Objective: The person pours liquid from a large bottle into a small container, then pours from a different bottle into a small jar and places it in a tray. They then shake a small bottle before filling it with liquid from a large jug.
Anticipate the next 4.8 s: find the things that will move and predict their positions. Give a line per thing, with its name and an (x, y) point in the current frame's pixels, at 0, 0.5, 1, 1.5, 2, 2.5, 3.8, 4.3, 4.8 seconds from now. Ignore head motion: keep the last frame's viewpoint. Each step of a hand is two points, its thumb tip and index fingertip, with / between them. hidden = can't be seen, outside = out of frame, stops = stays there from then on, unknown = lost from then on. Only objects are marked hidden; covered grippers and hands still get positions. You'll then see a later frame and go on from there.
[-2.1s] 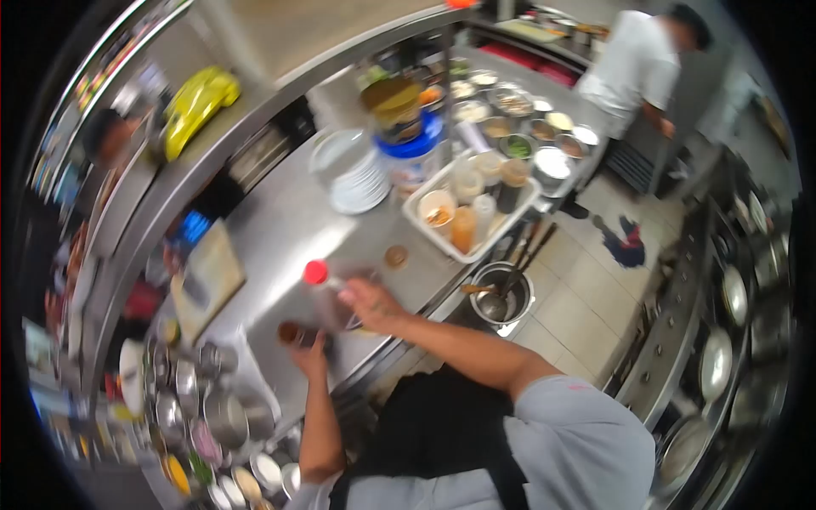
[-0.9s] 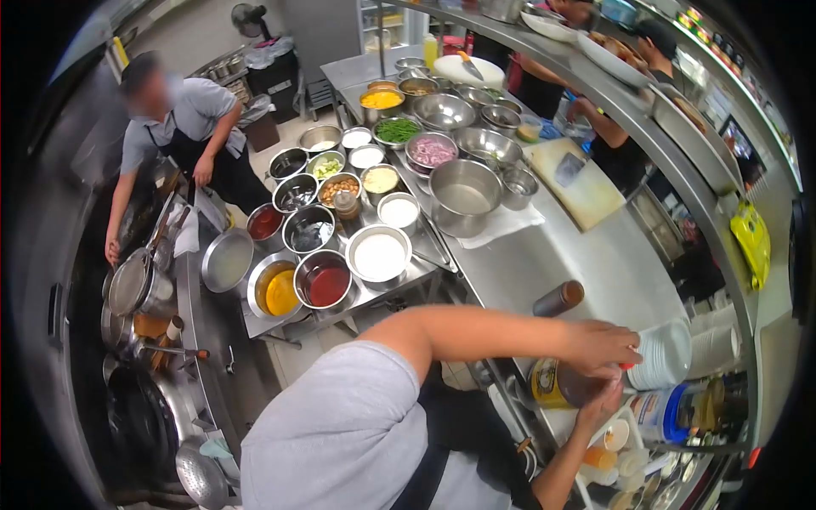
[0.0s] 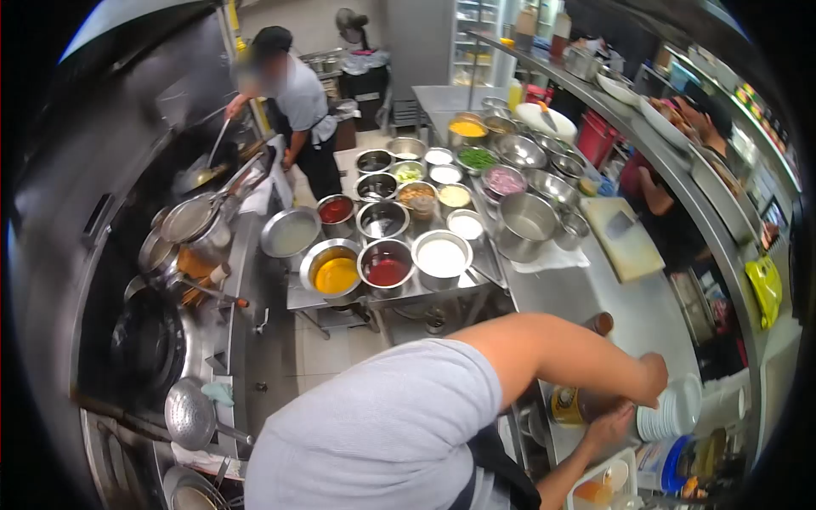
large plastic jug with yellow label: (587, 404) (593, 396) (598, 382) (615, 352) (615, 347) (609, 353) (618, 349) stops
red jug cap: hidden hidden (645, 368) (647, 328) (632, 317) (634, 299) (620, 309) stops
left hand: (640, 397)/(640, 385) (630, 388)/(644, 390) (634, 366)/(647, 374) (641, 331)/(643, 322) (631, 319)/(630, 320) (647, 297)/(629, 300) (627, 310)/(618, 314) stops
right hand: (627, 402)/(629, 397) (625, 402)/(614, 405) (629, 388)/(621, 393) (637, 342)/(637, 351) (628, 327)/(630, 340) (618, 329)/(618, 342) stops

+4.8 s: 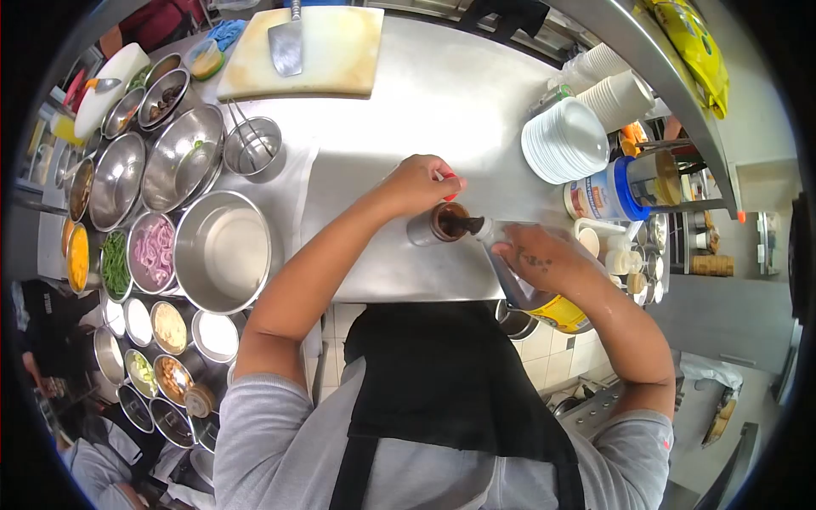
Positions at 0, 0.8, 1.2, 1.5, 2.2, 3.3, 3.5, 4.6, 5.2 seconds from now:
large plastic jug with yellow label: (538, 280) (537, 281) (537, 281) (537, 281) (533, 279) (579, 370) (589, 394) (541, 407) (450, 385)
red jug cap: (449, 181) (446, 180) (446, 181) (445, 181) (443, 184) (584, 351) (596, 393) (525, 427) (431, 399)
left hand: (462, 181)/(449, 183) (460, 181)/(447, 181) (460, 180)/(446, 183) (460, 179)/(447, 182) (458, 182)/(444, 183) (574, 360)/(600, 346) (590, 402)/(606, 384) (534, 427)/(525, 416) (436, 402)/(427, 392)
right hand: (496, 241)/(511, 240) (495, 243)/(510, 242) (496, 242)/(510, 240) (493, 242)/(509, 242) (489, 241)/(503, 234) (580, 359)/(576, 344) (589, 392)/(583, 377) (527, 424)/(524, 410) (439, 402)/(444, 391)

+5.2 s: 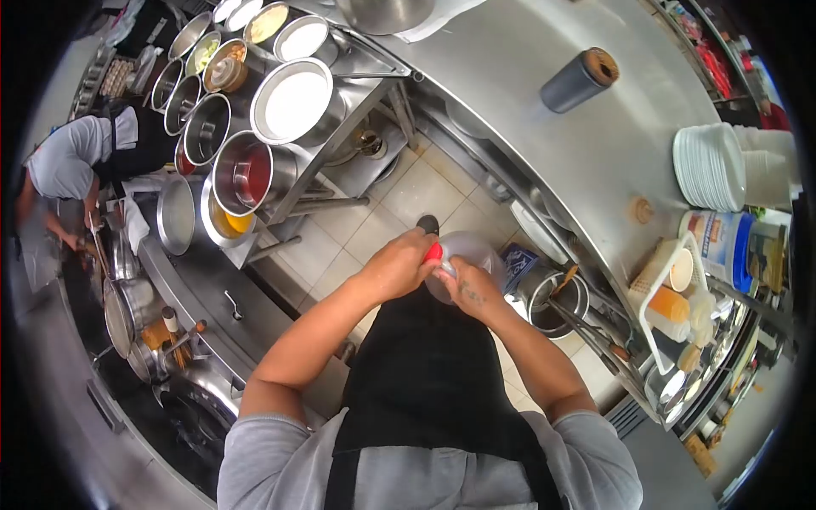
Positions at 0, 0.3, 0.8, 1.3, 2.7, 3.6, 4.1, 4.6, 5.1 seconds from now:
large plastic jug with yellow label: (464, 265) (462, 240) (445, 186) (428, 126) hidden hidden hidden hidden hidden
red jug cap: (433, 252) (433, 235) (447, 178) hidden hidden hidden hidden hidden hidden
brown-stained nozzle lid: (640, 209) (640, 209) (640, 209) (640, 209) (639, 207) (591, 71) (591, 76) (593, 78) (590, 84)
clear bottle with gold cap: hidden hidden hidden hidden (400, 203) (500, 23) stops
left hand: (436, 260)/(438, 240) (429, 251)/(435, 218) (359, 299)/(351, 294) (379, 274)/(374, 274) (397, 172)/(375, 154) outside (594, 100)/(579, 39) (603, 96)/(601, 54) (602, 97)/(604, 59)
right hand: (437, 270)/(450, 269) (439, 248)/(451, 250) (445, 185)/(450, 183) (433, 134)/(446, 128) (640, 208)/(670, 202) (619, 69)/(601, 35) (593, 70)/(609, 52) (604, 57)/(630, 39) (610, 89)/(621, 60)

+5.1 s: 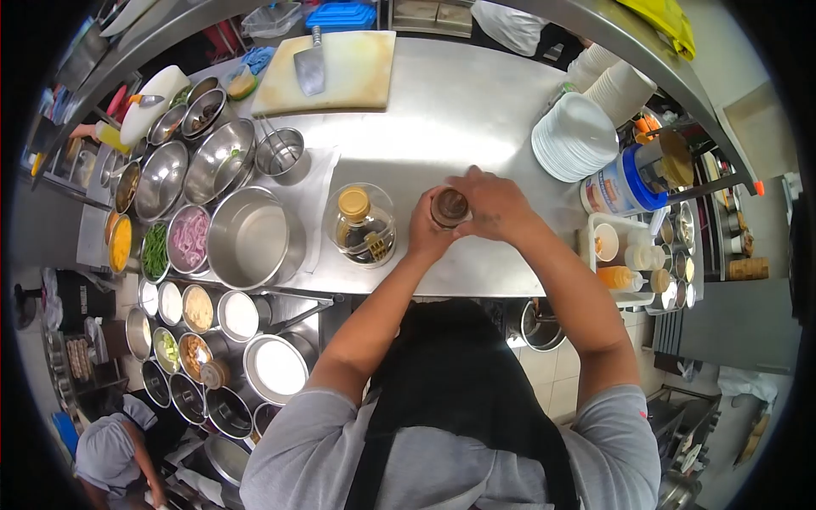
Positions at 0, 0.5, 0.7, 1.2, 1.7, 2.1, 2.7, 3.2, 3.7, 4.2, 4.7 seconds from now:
squeeze bottle with reddish-brown neck: (445, 212) (439, 223) (445, 222) (542, 292) (625, 331) (649, 332) (637, 288) (633, 290) hidden hidden hidden
brown-stained nozzle lid: (449, 205) (439, 218) (444, 217) (537, 286) (607, 318) (632, 317) (621, 272) hidden hidden hidden hidden
clear bottle with gold cap: (361, 227) (361, 227) (361, 227) (361, 227) (361, 227) (361, 227) (361, 227) (361, 227) (361, 227) (361, 227) (321, 209)
squeeze bottle with tan neck: (648, 281) (648, 281) (648, 281) (648, 281) (648, 281) (648, 281) (648, 281) (647, 271) (655, 315) (368, 335) (323, 286)
tan nozzle lid: (661, 280) (661, 280) (661, 280) (661, 280) (661, 280) (661, 280) (661, 280) (658, 272) (671, 311) (364, 336) (315, 283)
left hand: (465, 222)/(446, 187) (475, 236)/(467, 202) (482, 232)/(472, 207) (587, 315)/(586, 282) (644, 359)/(652, 331) (656, 351)/(673, 324) (547, 326)/(542, 319) (492, 339)/(484, 332) (576, 355)/(573, 315) (399, 348)/(353, 328) (351, 295)/(297, 276)
right hand: (467, 230)/(459, 187) (457, 237)/(467, 197) (456, 247)/(471, 212) (575, 328)/(581, 297) (647, 358)/(660, 330) (664, 343)/(679, 326) (648, 294)/(665, 284) (657, 290)/(668, 266) (653, 334)/(680, 297) (380, 292)/(387, 248) (337, 257)/(323, 224)

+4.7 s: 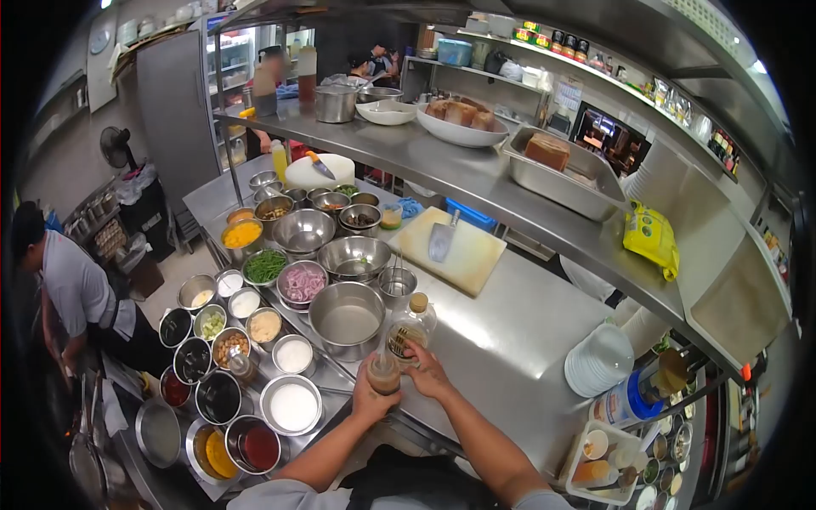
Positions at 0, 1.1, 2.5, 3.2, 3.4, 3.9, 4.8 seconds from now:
clear bottle with gold cap: (409, 331) (544, 406) (553, 402) stops
squeeze bottle with tan neck: (381, 375) (467, 407) (474, 400) stops
tan nozzle lid: (381, 367) (472, 400) (487, 394) stops
left hand: (400, 387)/(375, 355) (479, 417)/(474, 389) (480, 414)/(485, 388) (479, 414)/(485, 391) (483, 413)/(488, 387) stops
right hand: (405, 363)/(408, 339) (553, 413)/(560, 411) (479, 403)/(495, 384) (474, 402)/(487, 384) (478, 390)/(498, 385) (483, 393)/(489, 379) (475, 387)/(490, 368)

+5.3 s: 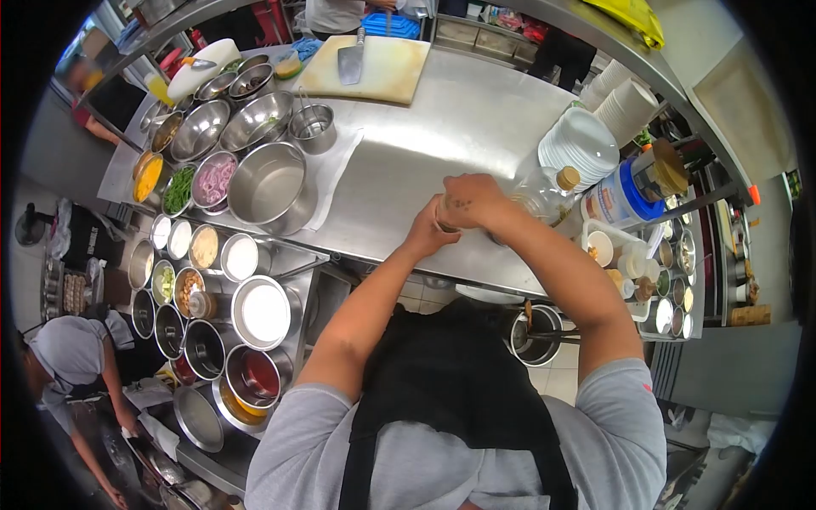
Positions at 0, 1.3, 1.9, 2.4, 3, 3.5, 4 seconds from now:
clear bottle with gold cap: (541, 199) (541, 199) (541, 199) (541, 199) (524, 215) (527, 250) (516, 247)
tan nozzle lid: (450, 208) (554, 247) hidden hidden hidden hidden hidden
left hand: (461, 231)/(455, 196) (444, 247)/(421, 204) (420, 264)/(391, 222) (439, 250)/(413, 207) (500, 189)/(489, 163) (505, 191)/(489, 197) (485, 196)/(462, 197)
right hand: (450, 204)/(454, 191) (541, 259)/(559, 231) (540, 245)/(557, 225) (547, 231)/(573, 216) (548, 206)/(547, 212) (524, 237)/(537, 243) (506, 228)/(524, 235)

